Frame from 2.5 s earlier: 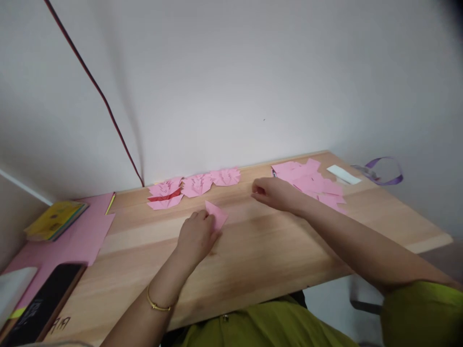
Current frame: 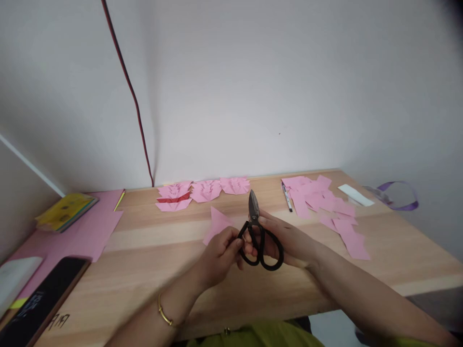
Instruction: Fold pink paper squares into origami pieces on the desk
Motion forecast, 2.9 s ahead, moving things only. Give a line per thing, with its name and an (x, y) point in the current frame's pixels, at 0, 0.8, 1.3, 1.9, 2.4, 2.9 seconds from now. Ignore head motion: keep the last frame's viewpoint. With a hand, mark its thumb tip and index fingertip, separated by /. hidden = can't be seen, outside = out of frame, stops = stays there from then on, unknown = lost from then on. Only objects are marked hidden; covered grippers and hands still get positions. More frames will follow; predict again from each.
black-handled scissors: (258, 236) (259, 236) (252, 247) (254, 217) (245, 219) (241, 219)
left hand: (245, 240)/(244, 246) (234, 234)/(232, 241) (222, 227)/(224, 220) (217, 239)/(216, 227) (211, 244)/(216, 234) (210, 244)/(219, 233)
right hand: (259, 219)/(255, 227) (268, 237)/(277, 264) (265, 253)/(248, 234) (261, 228)/(252, 216) (253, 231)/(245, 223) (249, 230)/(241, 223)

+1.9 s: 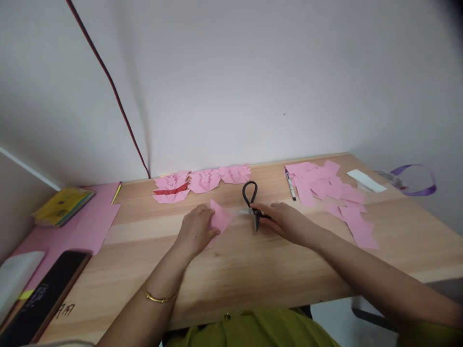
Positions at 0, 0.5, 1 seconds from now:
black-handled scissors: (254, 208) (244, 211) (241, 211)
right hand: (261, 219)/(253, 207) (253, 222)/(245, 214) (248, 221)/(241, 214)

